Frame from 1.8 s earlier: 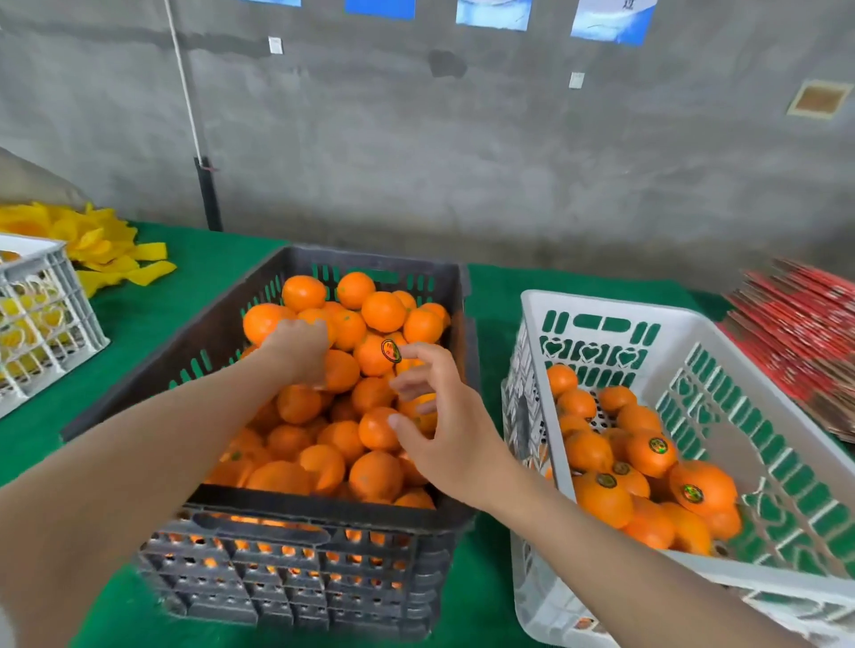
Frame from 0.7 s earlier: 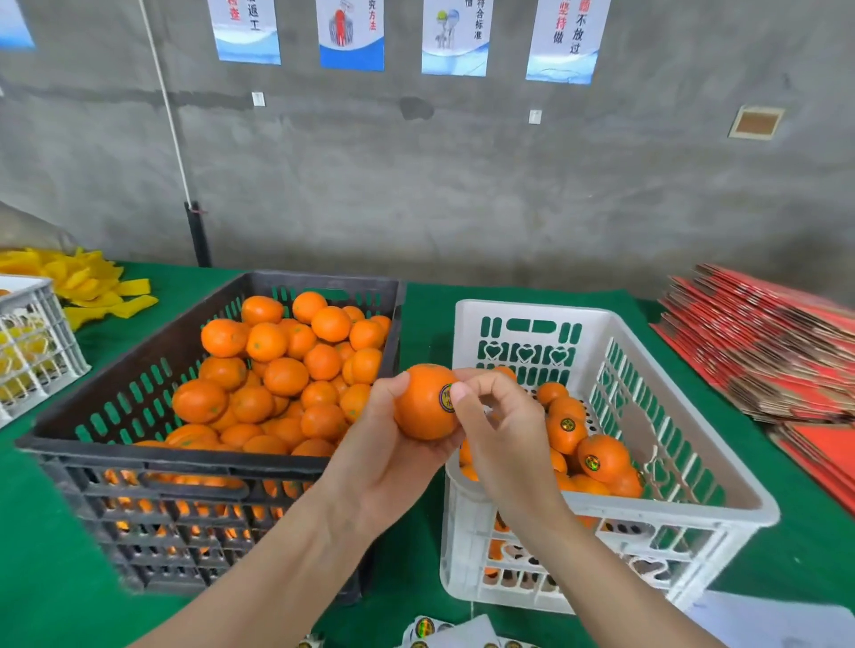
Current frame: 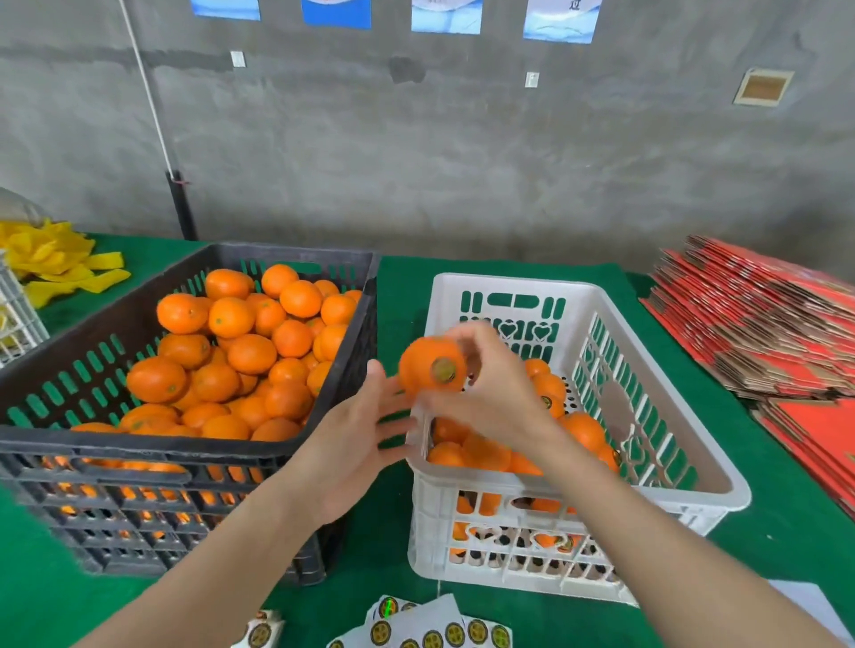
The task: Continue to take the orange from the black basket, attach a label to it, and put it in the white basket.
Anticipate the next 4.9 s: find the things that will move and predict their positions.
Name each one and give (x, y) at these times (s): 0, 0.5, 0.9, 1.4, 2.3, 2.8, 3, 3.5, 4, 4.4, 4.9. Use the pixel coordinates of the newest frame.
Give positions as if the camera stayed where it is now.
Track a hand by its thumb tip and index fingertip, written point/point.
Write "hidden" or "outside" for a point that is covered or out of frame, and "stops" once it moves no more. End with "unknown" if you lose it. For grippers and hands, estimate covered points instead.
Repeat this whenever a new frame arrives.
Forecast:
orange: (433, 367) (503, 386) (513, 382) (525, 376) stops
orange: (182, 313) (182, 313) (182, 313) (182, 313) (182, 313) (182, 313) (182, 313) (182, 313) (201, 311) (220, 309) (285, 342)
sheet of round stickers: (407, 628) (407, 628) (407, 628) outside outside outside outside stops
round shiny sticker: (444, 370) (502, 380) hidden hidden hidden hidden hidden hidden hidden hidden hidden
round shiny sticker: hidden hidden hidden hidden hidden (391, 645) (387, 591) (271, 339) (256, 327) (266, 325) (311, 345)
left hand: (380, 359)/(426, 375) (372, 405)/(410, 415) (384, 547)/(402, 539) outside/(366, 617) (407, 626)/outside (399, 609)/(389, 632) (396, 595)/(393, 607) (262, 418)/(272, 426) (198, 318)/(202, 293) (243, 304)/(224, 290) (276, 337)/(327, 314)
right hand: (415, 392)/(439, 342) (504, 397)/(490, 370) (440, 338)/(428, 327) (411, 600)/(394, 598) (403, 632)/(408, 632) (402, 640)/outside (404, 590)/(395, 610) (278, 357)/(279, 348) (262, 353)/(259, 329) (270, 329)/(272, 332) (317, 343)/(313, 352)

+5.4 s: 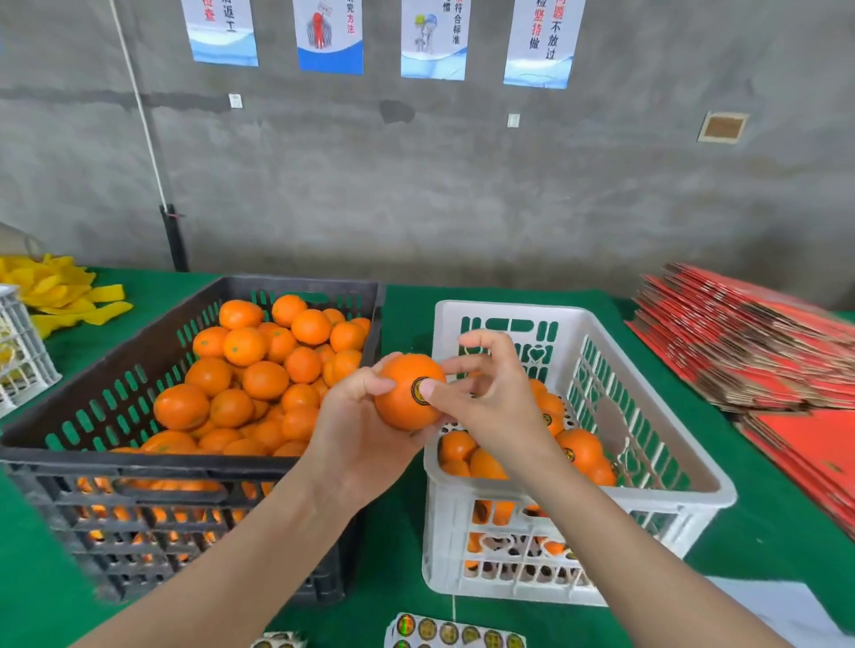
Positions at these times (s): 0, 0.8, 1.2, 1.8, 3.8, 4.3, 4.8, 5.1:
orange: (410, 391) (535, 442) (518, 443) stops
orange: hidden hidden hidden hidden hidden (333, 355) (409, 392) (452, 415)
sheet of round stickers: outside outside outside outside (465, 640) stops
round shiny sticker: hidden hidden hidden hidden (321, 364) (356, 366) (422, 395) (454, 414)
left hand: (403, 387)/(425, 349) (411, 548)/(433, 547) (416, 645)/(409, 614) outside unknown
right hand: (419, 383)/(448, 343) (535, 456)/(515, 441) (451, 543)/(441, 547) outside/(399, 647) (320, 362)/(315, 367) (347, 356)/(346, 363) (420, 390)/(429, 394) (435, 422)/(445, 370)

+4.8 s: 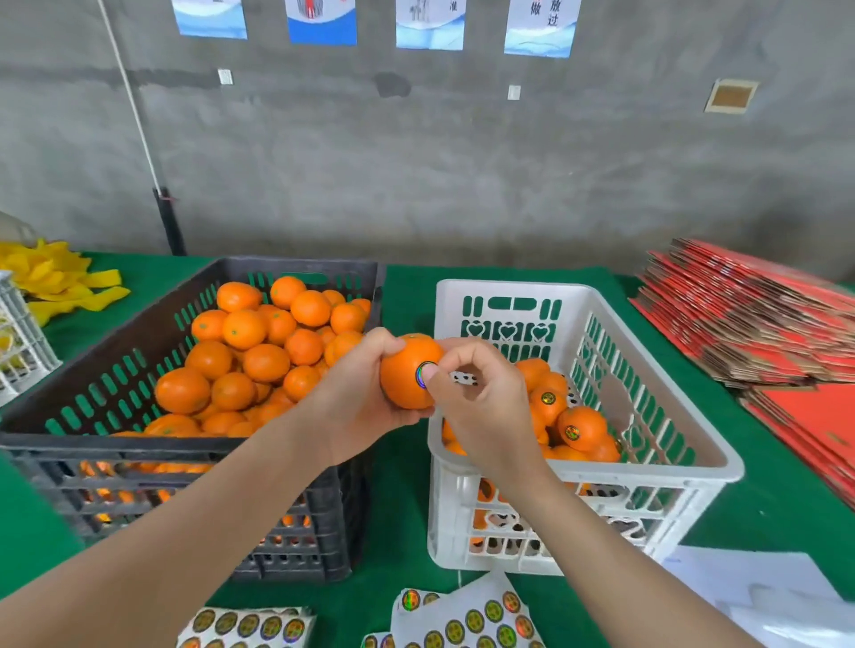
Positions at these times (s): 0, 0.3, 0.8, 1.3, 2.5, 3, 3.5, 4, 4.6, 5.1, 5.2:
orange: (412, 371) (454, 393) (486, 386) (480, 412) stops
orange: (182, 390) (182, 390) (182, 390) (182, 390) (182, 390) (182, 390) (182, 390) (182, 390) (184, 392) (186, 394) (214, 387)
sheet of round stickers: (468, 617) (468, 617) (468, 617) outside outside outside outside (454, 647) stops
round shiny sticker: (425, 374) (456, 393) (474, 406) (487, 414) stops
round shiny sticker: hidden hidden hidden hidden (416, 634) (417, 635) (416, 636) (394, 493) (253, 333) (273, 329) (280, 324)
left hand: (409, 342)/(437, 346) (444, 368)/(479, 371) (389, 464)/(413, 477) (428, 603)/(420, 578) (409, 622)/(415, 616) (418, 619)/(422, 617) (414, 592)/(417, 594) (412, 539)/(420, 521) (218, 355)/(239, 350) (184, 397)/(215, 373) (201, 406)/(231, 369)
right hand: (423, 369)/(433, 373) (439, 401)/(449, 348) (480, 405)/(476, 368) (481, 354)/(464, 347) (416, 623)/(419, 625) (431, 641)/outside (431, 631)/(427, 646) (406, 489)/(399, 492) (270, 350)/(258, 333) (283, 355)/(273, 326) (288, 345)/(281, 323)

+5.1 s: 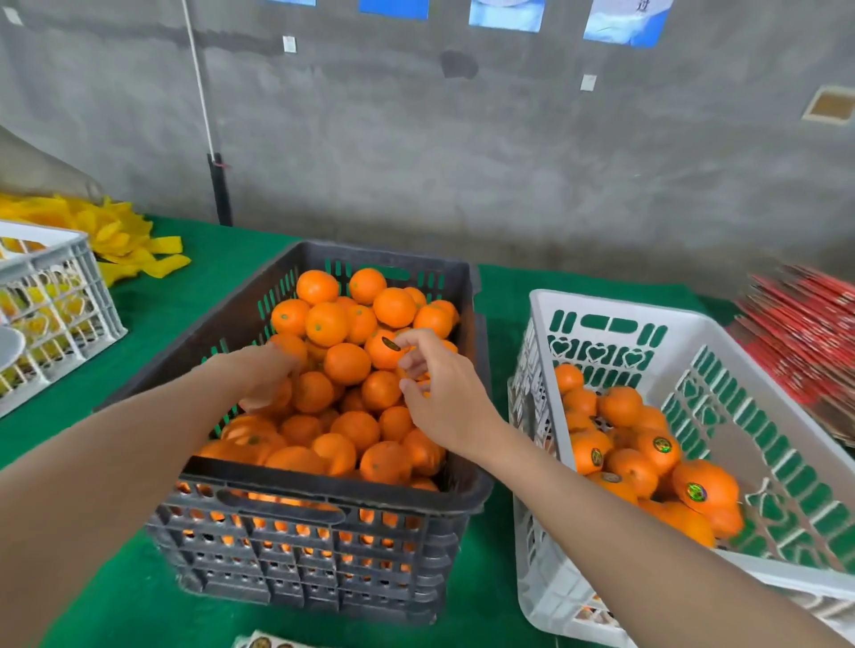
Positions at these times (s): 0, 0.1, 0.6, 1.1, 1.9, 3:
orange: (271, 394) (304, 393) (450, 400) (549, 434) (686, 489) hidden
round shiny sticker: (391, 343) (401, 339) (484, 404) (590, 441) hidden hidden
left hand: (269, 397)/(299, 372) (291, 412)/(320, 372) (449, 377)/(457, 365) (552, 409)/(548, 393) (564, 485)/(597, 517) outside
right hand: (401, 376)/(391, 340) (409, 365)/(402, 338) (483, 393)/(485, 407) (584, 427)/(601, 446) (686, 503)/(670, 462) outside

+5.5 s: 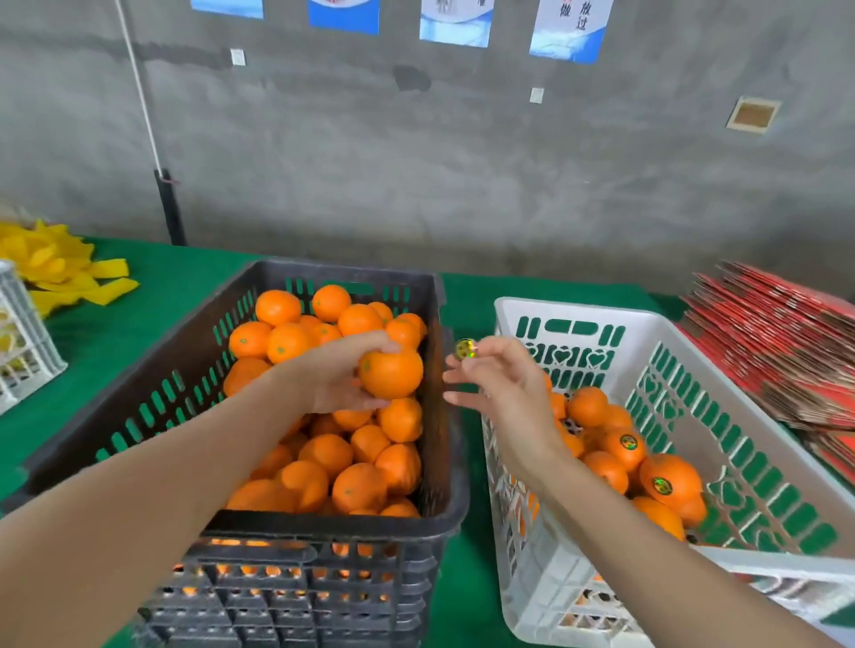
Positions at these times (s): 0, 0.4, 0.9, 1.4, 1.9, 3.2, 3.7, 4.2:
orange: (390, 370) (459, 365) (584, 439) (701, 426) (646, 429) hidden hidden hidden
round shiny sticker: (466, 349) (523, 388) (625, 458) (720, 431) hidden hidden hidden hidden
left hand: (407, 346)/(405, 345) (486, 354)/(476, 330) (605, 416)/(589, 403) (721, 392)/(685, 398) (563, 384)/(595, 415) (324, 351)/(280, 326) (315, 381)/(276, 363) (316, 355)/(309, 330)
right hand: (456, 365)/(467, 357) (517, 385)/(533, 394) (616, 450)/(637, 457) (701, 449)/(681, 373) (657, 437)/(644, 416) (327, 352)/(324, 312) (323, 357)/(349, 341) (354, 410)/(348, 391)

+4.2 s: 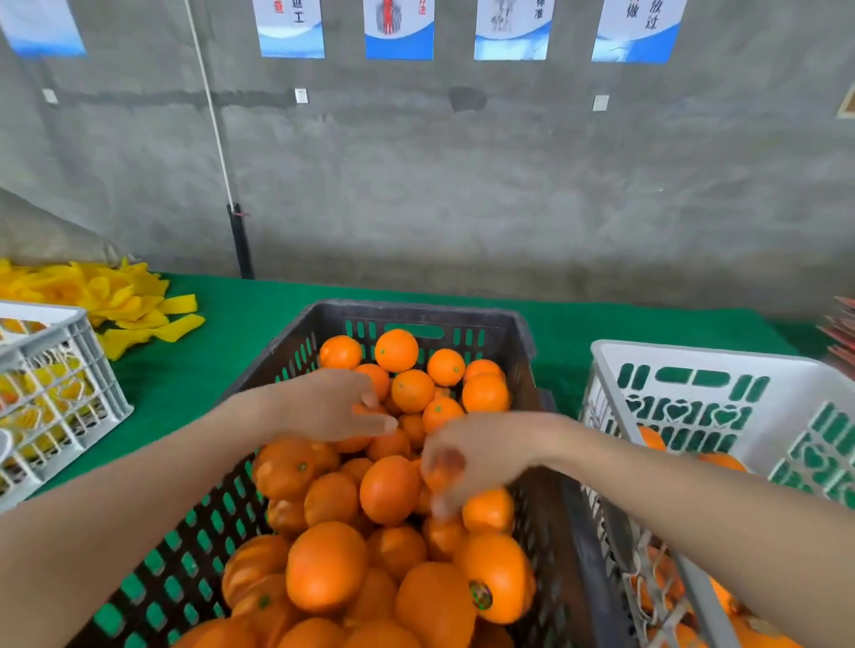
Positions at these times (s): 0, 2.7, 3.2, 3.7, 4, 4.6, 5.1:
orange: hidden (501, 525) (600, 587) outside outside outside outside
right hand: (434, 514)/(422, 478) (491, 528)/(470, 470) (580, 493)/(559, 556) outside outside outside outside

